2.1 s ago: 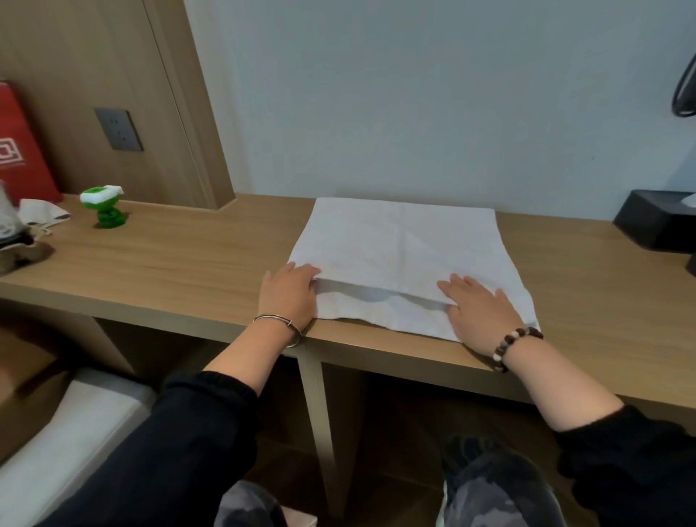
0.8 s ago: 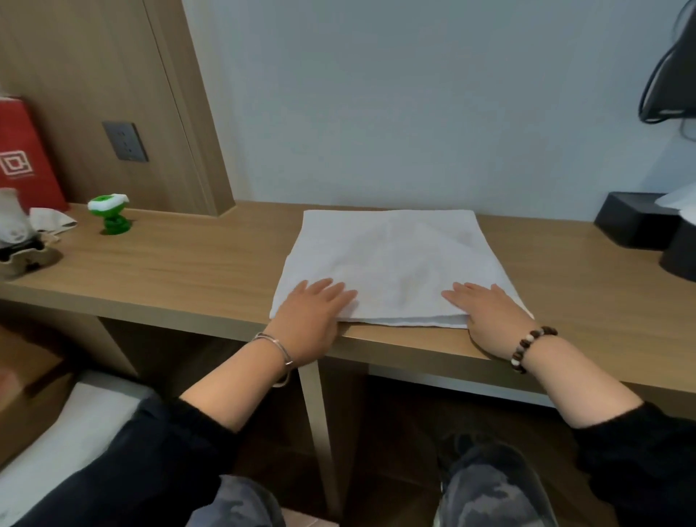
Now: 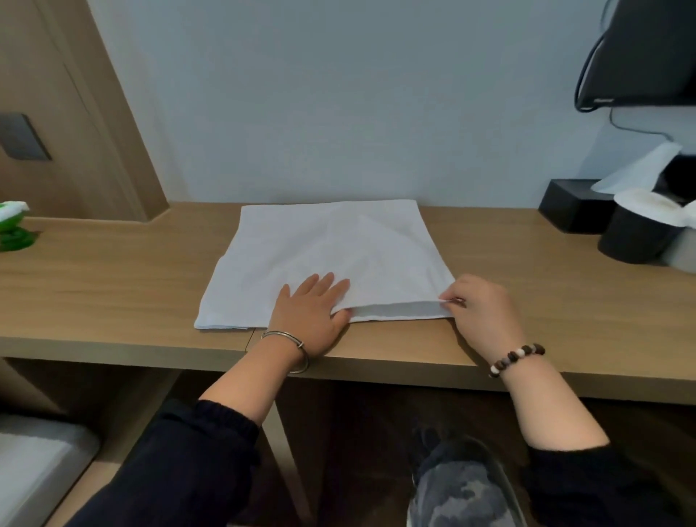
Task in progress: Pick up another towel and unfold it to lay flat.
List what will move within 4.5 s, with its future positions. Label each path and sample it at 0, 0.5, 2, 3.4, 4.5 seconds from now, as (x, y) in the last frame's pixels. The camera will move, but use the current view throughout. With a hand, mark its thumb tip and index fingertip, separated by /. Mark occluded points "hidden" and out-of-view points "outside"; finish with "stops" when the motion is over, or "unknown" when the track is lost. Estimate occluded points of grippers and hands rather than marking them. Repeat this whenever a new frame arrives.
white towel: (328, 259) (331, 260) (334, 257) (334, 261) (335, 272)
left hand: (347, 303)/(347, 274) (346, 302)/(346, 273) (268, 306)/(312, 285) (332, 279)/(334, 283) (354, 285)/(336, 261)
right hand: (443, 296)/(439, 299) (465, 311)/(455, 294) (466, 307)/(452, 309) (404, 263)/(416, 281) (446, 252)/(450, 241)

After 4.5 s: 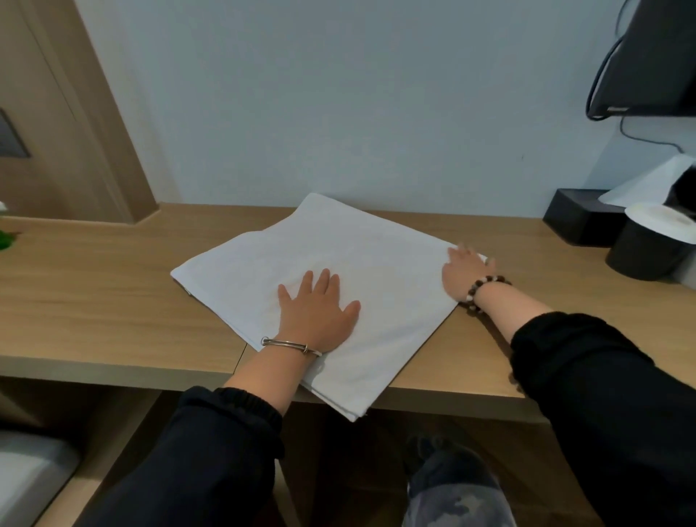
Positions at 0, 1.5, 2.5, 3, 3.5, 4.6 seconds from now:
white towel: (332, 283) (364, 269) (365, 274) (361, 273) (359, 274) (357, 263)
left hand: (352, 298)/(333, 271) (240, 310)/(251, 315) (244, 348)/(246, 332) (250, 355)/(252, 343) (249, 355)/(248, 333) (252, 351)/(250, 340)
right hand: (449, 264)/(452, 251) (367, 281)/(370, 277) (263, 337)/(269, 333) (274, 321)/(277, 324) (256, 334)/(259, 333) (278, 278)/(280, 281)

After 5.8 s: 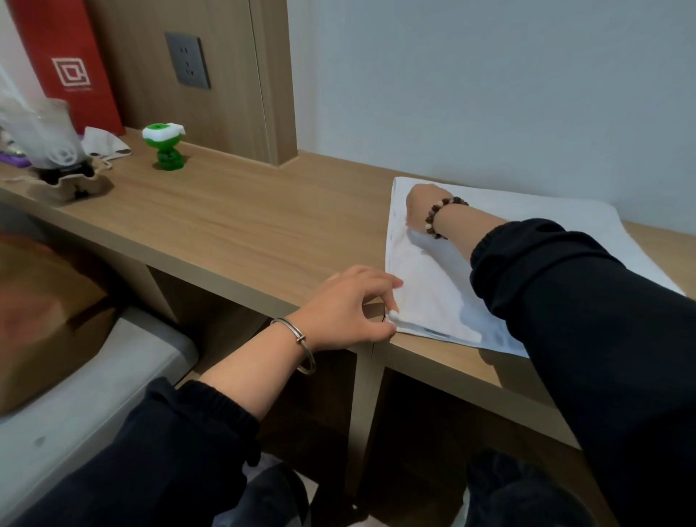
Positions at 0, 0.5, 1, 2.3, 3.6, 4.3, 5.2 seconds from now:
white towel: (511, 215) (522, 245) (535, 266) (502, 265) (497, 285) (490, 293) (488, 292)
left hand: (396, 325)/(395, 314) (392, 325)/(390, 314) (396, 328)/(394, 320) (354, 182)/(358, 193) (408, 234)/(399, 238) (438, 256)/(426, 225) (458, 219)/(453, 208)
right hand: (424, 218)/(420, 226) (429, 203)/(429, 185) (410, 281)/(425, 252) (403, 290)/(405, 256) (511, 260)/(510, 276) (457, 237)/(459, 217) (503, 227)/(501, 214)

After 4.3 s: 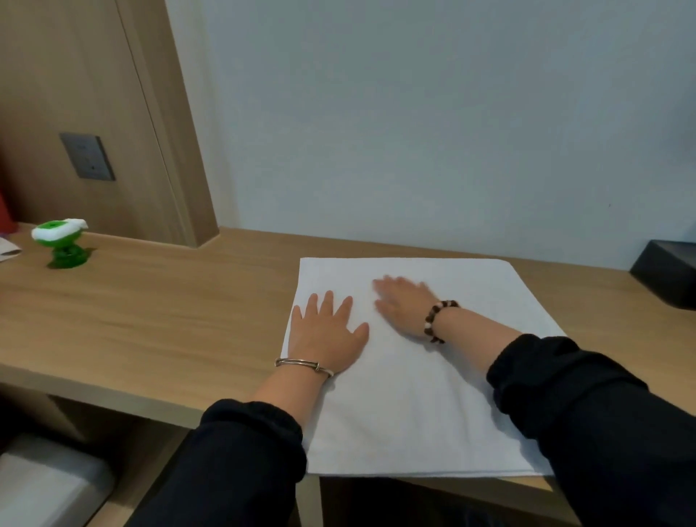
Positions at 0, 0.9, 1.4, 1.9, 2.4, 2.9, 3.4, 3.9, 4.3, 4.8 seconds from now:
white towel: (419, 348) (418, 345) (418, 345) (421, 344) (425, 343) (402, 344) (406, 363) (400, 361) (395, 342) (410, 297)
left hand: (362, 321)/(348, 291) (376, 282)/(372, 270) (347, 276)/(331, 261) (373, 332)/(370, 303) (362, 331)/(355, 309) (370, 332)/(344, 343) (326, 297)/(322, 293) (305, 268)/(296, 266) (297, 237)/(298, 237) (284, 236)/(291, 234)
right hand: (378, 299)/(379, 278) (419, 281)/(416, 268) (428, 281)/(429, 268) (409, 334)/(407, 308) (438, 363)/(440, 338) (416, 337)/(427, 312) (437, 307)/(431, 303) (462, 282)/(466, 269) (473, 249)/(475, 251) (545, 233)/(533, 230)

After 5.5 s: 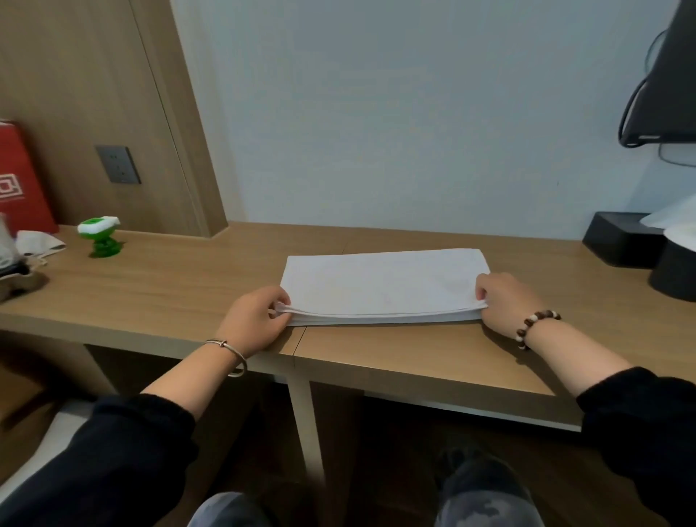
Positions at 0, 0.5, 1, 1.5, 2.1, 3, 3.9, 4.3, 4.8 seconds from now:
white towel: (386, 284) (384, 281) (383, 282) (385, 280) (385, 281) (384, 283) (383, 298) stops
left hand: (286, 311)/(288, 306) (283, 305)/(283, 308) (303, 304)/(293, 306) (337, 301)/(337, 304) (327, 298)/(320, 305) (336, 306)/(326, 313) (376, 298)/(363, 276) (374, 298)/(362, 275) (361, 295)/(353, 274)
right hand: (490, 301)/(481, 298) (488, 290)/(473, 289) (455, 300)/(467, 303) (412, 298)/(403, 298) (424, 304)/(421, 312) (462, 306)/(459, 311) (444, 295)/(467, 281) (434, 277)/(443, 262) (392, 269)/(396, 249)

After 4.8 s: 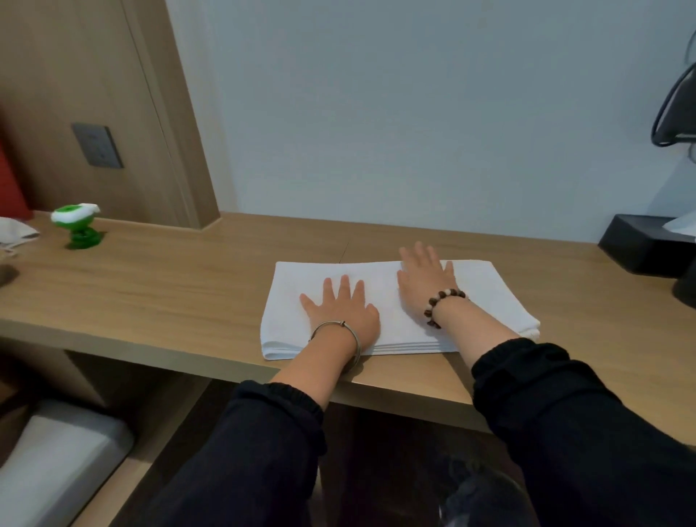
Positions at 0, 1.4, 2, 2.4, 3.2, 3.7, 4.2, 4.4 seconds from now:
left hand: (367, 300)/(358, 275) (333, 311)/(333, 286) (343, 345)/(344, 333) (345, 345)/(342, 347) (337, 335)/(336, 342) (338, 348)/(332, 357) (332, 355)/(332, 362) (315, 351)/(310, 352)
right hand: (402, 272)/(405, 250) (363, 307)/(364, 284) (402, 340)/(398, 325) (402, 330)/(401, 339) (407, 336)/(408, 348) (441, 341)/(438, 344) (412, 314)/(403, 305) (360, 317)/(360, 297)

